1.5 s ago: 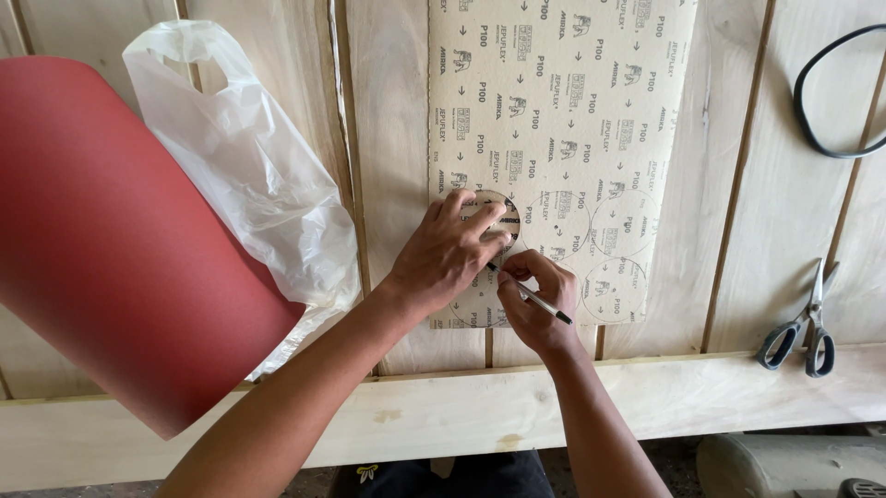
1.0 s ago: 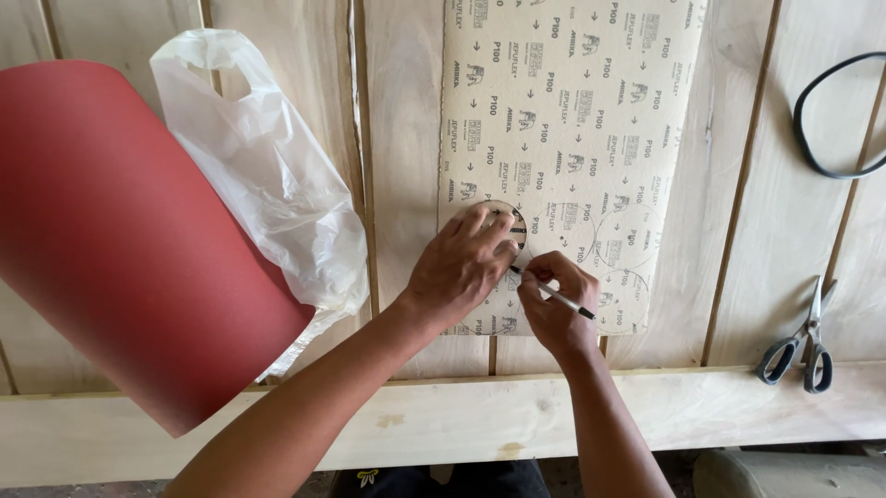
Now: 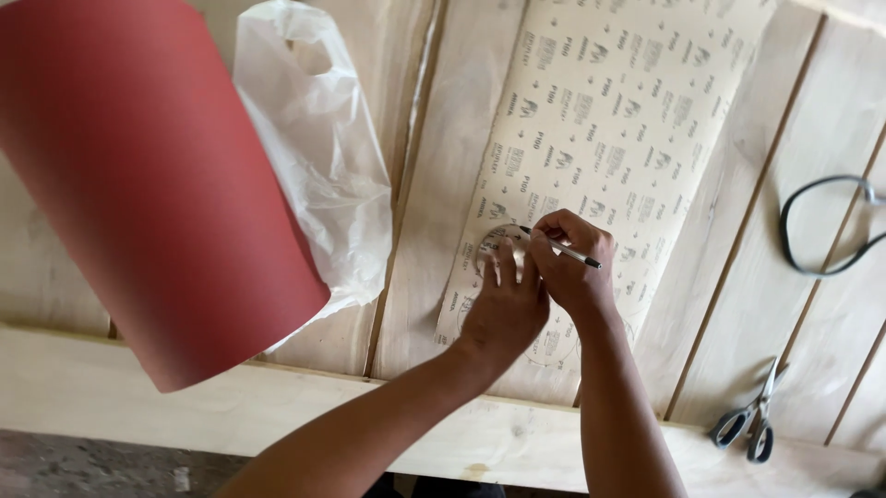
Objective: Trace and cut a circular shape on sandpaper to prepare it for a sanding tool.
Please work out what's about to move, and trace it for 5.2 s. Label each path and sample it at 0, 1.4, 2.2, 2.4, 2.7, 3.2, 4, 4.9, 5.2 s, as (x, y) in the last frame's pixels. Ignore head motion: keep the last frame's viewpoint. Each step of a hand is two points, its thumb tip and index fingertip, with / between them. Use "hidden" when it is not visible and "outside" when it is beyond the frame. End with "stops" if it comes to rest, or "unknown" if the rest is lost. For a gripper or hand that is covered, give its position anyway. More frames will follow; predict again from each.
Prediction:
white pen with black tip: (561, 248) (504, 223) (471, 214) (493, 178) (532, 174) (544, 183) (553, 213) (601, 260) (578, 290)
round sanding disc template: (507, 255) (519, 197) (503, 211) (506, 208) (515, 210) (523, 212) (541, 224) (531, 243) (532, 242)
left hand: (525, 293)/(526, 266) (578, 245)/(566, 208) (556, 248)/(527, 204) (555, 247)/(539, 206) (566, 246)/(554, 211) (580, 245)/(559, 207) (589, 268)/(574, 227) (540, 277)/(549, 262) (535, 263)/(540, 262)
right hand: (540, 231)/(540, 229) (485, 241)/(481, 238) (461, 234)/(459, 230) (478, 200)/(476, 196) (505, 187)/(503, 185) (517, 186)/(516, 187) (527, 203)/(521, 204) (581, 247)/(578, 246) (562, 278)/(564, 276)

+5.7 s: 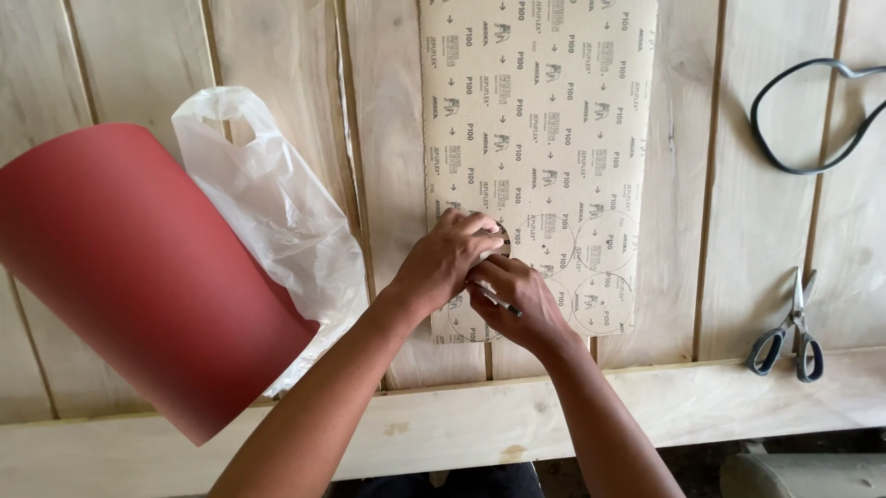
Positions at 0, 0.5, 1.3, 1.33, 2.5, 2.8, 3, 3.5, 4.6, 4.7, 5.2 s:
white pen with black tip: (496, 297) (516, 281) (525, 280) (523, 281) (573, 330) (539, 329) (491, 274) (679, 304) (570, 265) (557, 250) hidden
round sanding disc template: (478, 246) (481, 250) (481, 247) (482, 247) (482, 251) (477, 249) (474, 244) (680, 250) (663, 236) stops
red sandpaper sheet with P180 backing: (150, 277) (150, 277) (150, 277) (150, 277) (150, 277) (150, 277) (150, 277) (150, 277) (150, 277) (49, 263) outside
left hand: (469, 258)/(495, 244) (472, 252)/(478, 244) (467, 260)/(469, 254) (468, 258)/(469, 254) (469, 255)/(476, 219) (466, 258)/(464, 233) (445, 260)/(436, 220) (452, 285)/(418, 249) (99, 368)/(174, 328) (47, 355)/(77, 332) outside
right hand: (478, 291)/(475, 279) (486, 268)/(491, 262) (478, 265)/(481, 258) (477, 265)/(480, 259) (556, 295)/(549, 283) (522, 303)/(537, 282) (473, 272)/(516, 243) (701, 264)/(710, 270) (566, 329)/(577, 301) (554, 319)/(581, 280) unknown

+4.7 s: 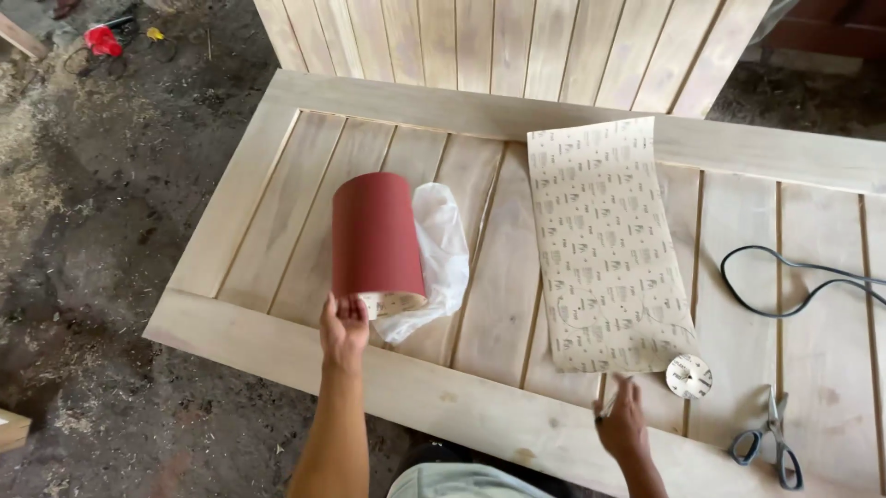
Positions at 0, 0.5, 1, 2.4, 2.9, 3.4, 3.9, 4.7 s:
red sandpaper sheet with P180 backing: (377, 243) (310, 282) (394, 359) (549, 65) (474, 314) (446, 304) (454, 289) (454, 300)
left hand: (326, 293)/(337, 292) (349, 359)/(359, 337) (343, 339)/(374, 325) (453, 201)/(482, 170) (415, 391)/(436, 388) (401, 409)/(418, 403) (442, 363)/(441, 363) (417, 390)/(421, 377)
right hand: (596, 400)/(617, 372) (492, 354)/(550, 294) (460, 408)/(456, 324) (544, 190)/(540, 172) (456, 437)/(464, 437) (456, 417)/(463, 415) (437, 397)/(454, 352) (460, 414)/(457, 375)

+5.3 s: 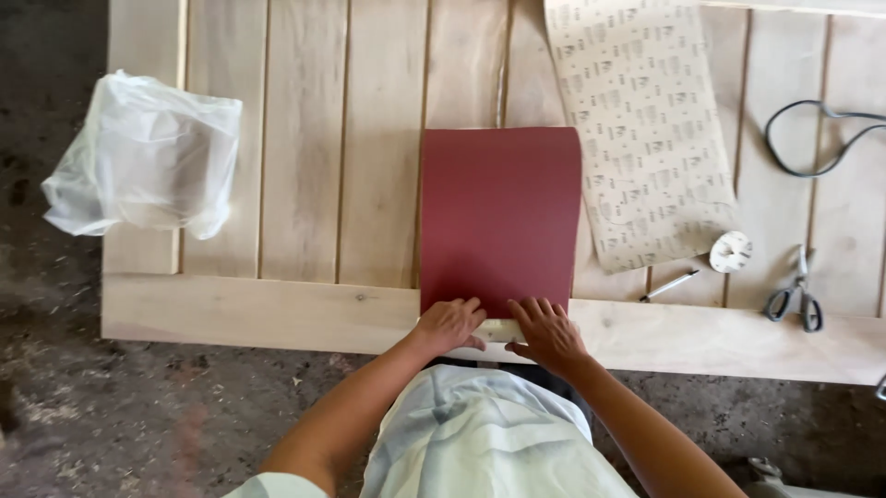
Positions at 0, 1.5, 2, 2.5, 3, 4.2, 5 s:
red sandpaper sheet with P180 backing: (498, 228) (537, 228) (539, 218) (540, 210) (541, 178) (523, 159) (511, 206)
left hand: (481, 350)/(471, 319) (494, 308)/(489, 282) (509, 222)/(529, 197) (512, 225)/(509, 197) (543, 105)/(530, 73) (533, 142)/(522, 112) (374, 314)/(395, 316)
right hand: (506, 351)/(508, 307) (488, 314)/(504, 278) (496, 296)/(521, 253) (532, 189)/(550, 164) (545, 168)/(574, 134) (538, 130)/(553, 102) (569, 340)/(552, 341)

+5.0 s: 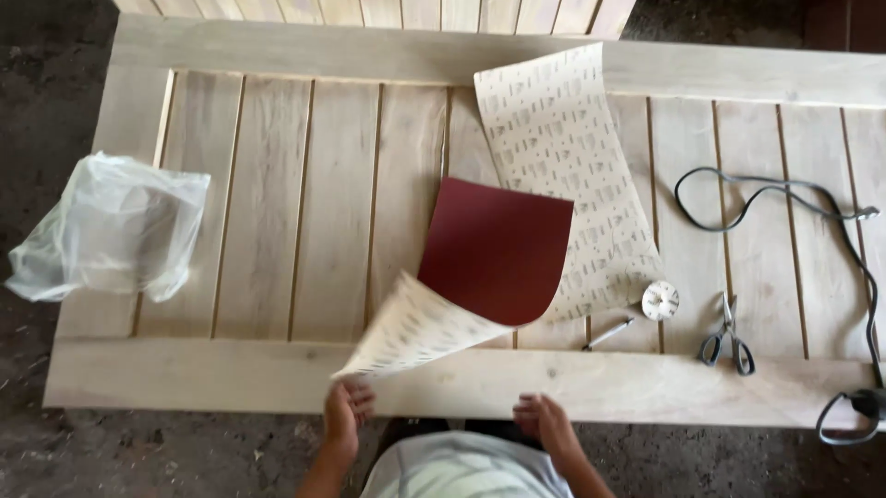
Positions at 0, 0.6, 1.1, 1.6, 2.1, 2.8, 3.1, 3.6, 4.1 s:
white pen with black tip: (608, 333) (608, 333) (608, 333) (608, 333) (608, 333) (656, 373) (674, 388) (748, 408) (524, 339)
round sanding disc template: (660, 300) (660, 300) (660, 300) (660, 300) (660, 300) (660, 300) (682, 335) (617, 303) (382, 380)
red sandpaper sheet with P180 backing: (478, 277) (480, 300) (432, 261) (324, 245) (405, 270) (405, 270) (405, 270) (405, 270) (419, 252)
left hand: (336, 381)/(360, 383) (393, 385)/(390, 362) (372, 371)/(363, 360) (258, 307)/(261, 278) (552, 403)/(536, 358) (652, 340)/(649, 326) (668, 332)/(670, 312) (609, 300)/(600, 296) (366, 380)/(351, 387)
right hand: (532, 401)/(518, 404) (539, 368)/(546, 332) (519, 392)/(525, 375) (598, 430)/(597, 425) (663, 418)/(661, 407) (619, 377)/(614, 368) (661, 403)/(662, 391) (747, 424)/(718, 405) (510, 369)/(512, 341)

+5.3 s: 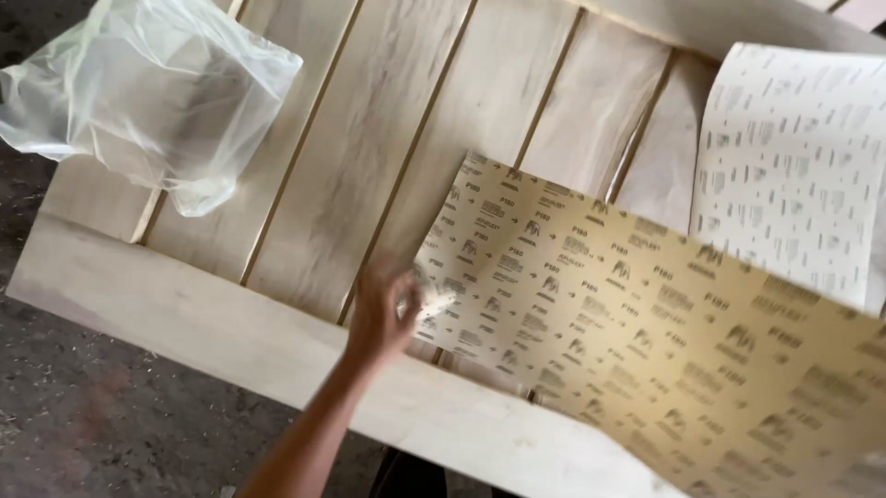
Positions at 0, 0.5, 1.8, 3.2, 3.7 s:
white pen with black tip: hidden hidden (613, 354) (609, 353) (652, 406)
round sanding disc template: (426, 299) (507, 367) (570, 351) stops
red sandpaper sheet with P180 backing: hidden (626, 172) (497, 257) stops
left hand: (426, 307)/(417, 296) (498, 353)/(495, 351) (565, 360)/(563, 305) (549, 371)/(560, 358) (580, 370)/(576, 367)

